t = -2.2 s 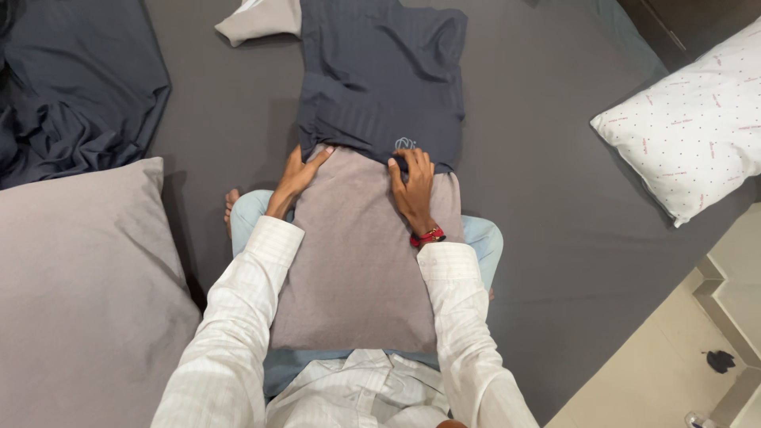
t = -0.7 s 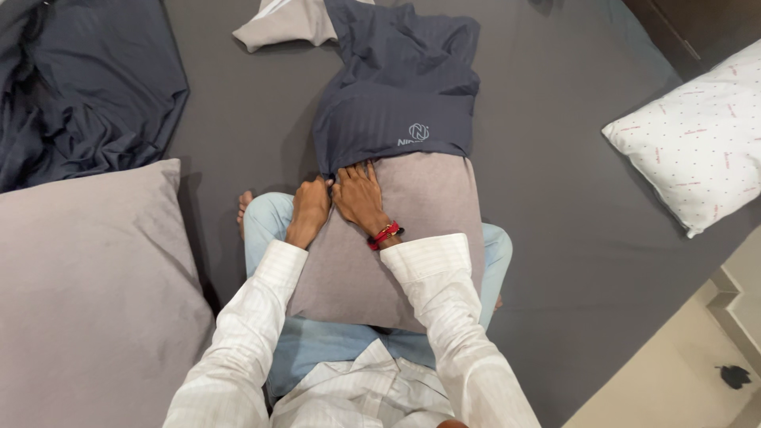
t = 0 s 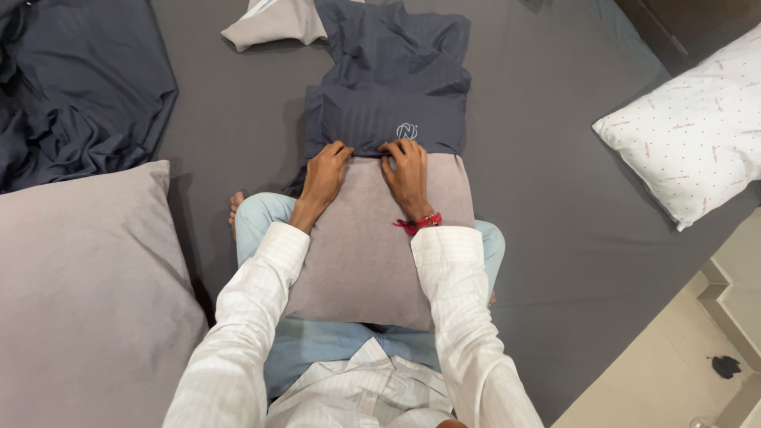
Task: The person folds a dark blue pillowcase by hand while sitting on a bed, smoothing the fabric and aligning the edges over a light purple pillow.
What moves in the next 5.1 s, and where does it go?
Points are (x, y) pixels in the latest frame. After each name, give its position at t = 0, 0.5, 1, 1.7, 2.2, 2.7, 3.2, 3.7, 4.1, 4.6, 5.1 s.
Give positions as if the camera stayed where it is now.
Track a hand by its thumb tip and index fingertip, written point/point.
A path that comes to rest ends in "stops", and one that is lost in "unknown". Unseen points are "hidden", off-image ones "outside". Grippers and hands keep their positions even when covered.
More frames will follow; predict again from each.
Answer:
dark blue pillowcase: (390, 86) (395, 86) (404, 87) (405, 87) (406, 81) (391, 87) (399, 85) (397, 90) (397, 87) (391, 86) (387, 84)
left hand: (343, 158)/(351, 150) (344, 165)/(350, 161) (359, 163)/(356, 141) (379, 164)/(386, 152) (461, 121)/(464, 116) (434, 173)/(437, 164) (402, 164)/(409, 155) (381, 174)/(379, 168) (325, 147)/(337, 129) (323, 162)/(329, 141) (324, 160)/(327, 148)
right hand: (384, 158)/(383, 150) (464, 155)/(463, 137) (471, 167)/(476, 144) (464, 185)/(463, 184) (430, 163)/(435, 143) (423, 176)/(433, 178) (422, 163)/(423, 154) (407, 175)/(412, 157) (403, 169)/(397, 158) (420, 163)/(419, 159) (451, 160)/(453, 149)

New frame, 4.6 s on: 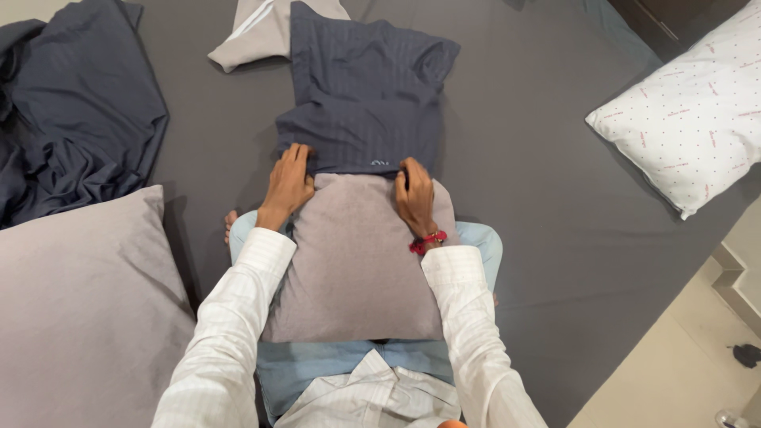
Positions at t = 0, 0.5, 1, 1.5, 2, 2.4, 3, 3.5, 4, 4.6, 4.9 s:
dark blue pillowcase: (366, 99) (363, 97) (371, 101) (374, 96) (378, 101) (381, 113) (387, 115) (392, 114) (391, 112) (384, 120) (373, 108)
light purple pillow: (360, 247) (363, 247) (364, 247) (367, 246) (368, 247) (365, 248) (371, 253) (370, 258) (376, 258) (376, 257) (370, 254)
left hand: (305, 178)/(310, 156) (307, 175)/(310, 163) (300, 159)/(310, 147) (307, 176)/(310, 166) (308, 170)/(303, 158) (297, 175)/(297, 171) (307, 134)/(297, 142) (284, 129)/(272, 128) (304, 104)/(295, 117) (276, 88)/(266, 92) (276, 106)/(269, 113)
right hand: (401, 171)/(400, 167) (433, 166)/(434, 155) (455, 179)/(453, 159) (442, 172)/(444, 162) (447, 175)/(447, 165) (446, 184)/(450, 174) (452, 156)/(440, 156) (477, 136)/(480, 140) (472, 136)/(472, 145) (481, 104)/(480, 106) (459, 119)/(451, 134)

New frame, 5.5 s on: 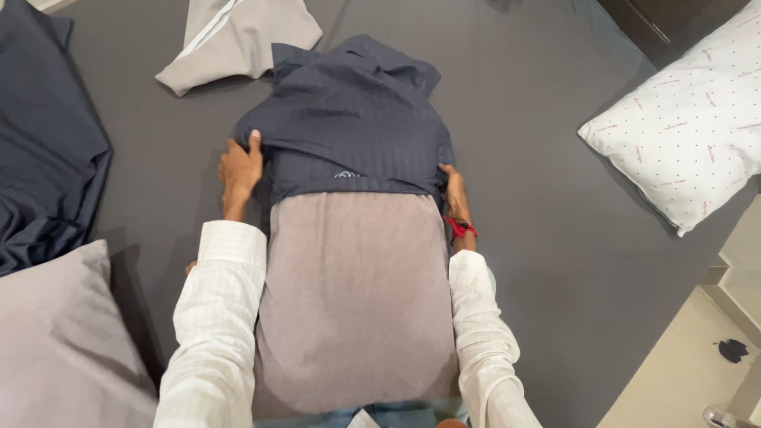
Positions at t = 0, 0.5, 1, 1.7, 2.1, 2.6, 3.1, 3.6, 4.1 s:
dark blue pillowcase: (354, 125) (350, 118) (352, 120) (352, 133) (351, 133) (346, 133) (349, 129) (352, 135) (352, 141)
light purple pillow: (357, 281) (356, 265) (356, 269) (350, 279) (354, 280) (355, 275) (358, 275) (357, 278) (351, 288)
left hand: (255, 135)/(236, 145) (264, 159)/(262, 172) (269, 172)/(251, 168) (313, 209)/(309, 193) (291, 207)/(291, 193) (286, 221)/(290, 206) (302, 214)/(301, 203) (299, 213)/(289, 200) (282, 225)/(289, 209)
right hand: (443, 162)/(441, 170) (444, 161)/(448, 172) (444, 173)/(453, 177) (380, 200)/(380, 193) (398, 200)/(396, 195) (408, 203)/(407, 195) (437, 191)/(438, 188) (428, 207)/(430, 204) (427, 217)/(422, 219)

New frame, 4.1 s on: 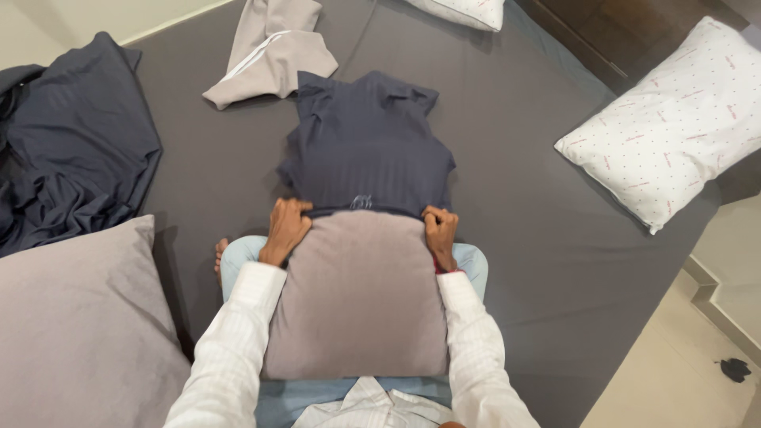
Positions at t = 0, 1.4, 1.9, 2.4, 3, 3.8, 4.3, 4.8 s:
left hand: (302, 217)/(309, 204) (324, 197)/(327, 172) (316, 198)/(327, 180) (313, 198)/(326, 175) (392, 183)/(404, 163) (391, 195)/(403, 182) (397, 192)/(407, 182) (387, 181)/(400, 169)
right hand: (429, 213)/(426, 216) (365, 193)/(357, 178) (417, 183)/(410, 160) (422, 185)/(422, 183) (403, 197)/(405, 185) (431, 191)/(430, 191) (434, 194)/(429, 169) (444, 200)/(446, 197)

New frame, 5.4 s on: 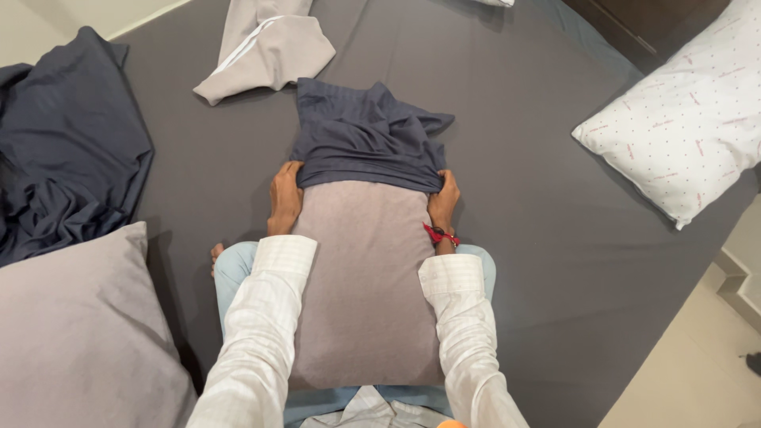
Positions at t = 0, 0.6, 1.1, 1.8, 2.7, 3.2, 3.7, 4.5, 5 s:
dark blue pillowcase: (369, 138) (365, 138) (368, 140) (372, 138) (374, 146) (377, 145) (377, 147) (373, 154) (372, 169)
light purple pillow: (365, 271) (361, 272) (361, 274) (362, 271) (364, 269) (364, 269) (365, 271) (362, 279) (360, 292)
left hand: (293, 187)/(300, 163) (294, 191)/(289, 161) (298, 195)/(301, 178) (302, 190)/(304, 173) (298, 180)/(292, 154) (302, 176)/(303, 165) (297, 177)/(294, 172) (325, 200)/(324, 183) (338, 212)/(347, 196)
right hand: (437, 183)/(439, 171) (435, 177)/(435, 171) (432, 177)/(435, 172) (431, 193)/(434, 180) (438, 187)/(442, 180) (445, 187)/(447, 186) (439, 183)/(443, 186) (409, 194)/(397, 169) (373, 220)/(377, 203)

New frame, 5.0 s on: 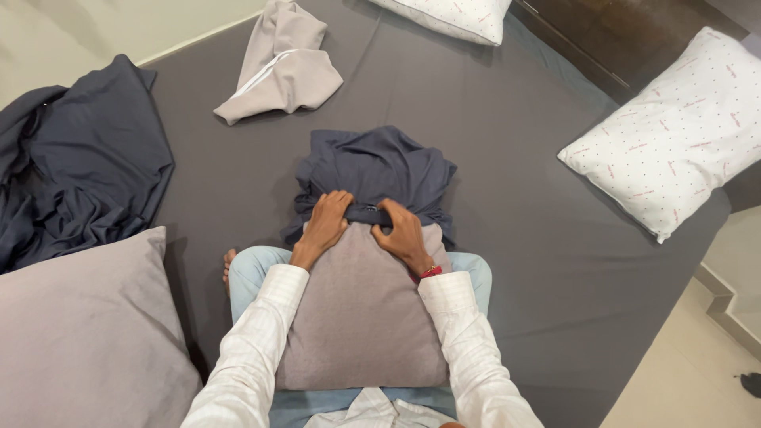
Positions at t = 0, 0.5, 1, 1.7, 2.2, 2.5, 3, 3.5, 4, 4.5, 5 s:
left hand: (343, 217)/(351, 202) (306, 205)/(315, 176) (308, 232)/(306, 216) (302, 168)/(288, 163) (301, 166)/(296, 173) (295, 163)/(290, 168) (286, 174)/(281, 176) (294, 165)/(274, 150) (297, 169)/(288, 147) (287, 166)/(283, 176) (282, 174)/(277, 177)
right hand: (375, 223)/(379, 206) (400, 210)/(391, 195) (411, 208)/(405, 194) (445, 193)/(438, 188) (438, 178)/(432, 189) (441, 186)/(435, 194) (450, 178)/(458, 171) (454, 170)/(459, 169) (446, 182)/(468, 146) (443, 175)/(440, 185) (455, 173)/(453, 185)

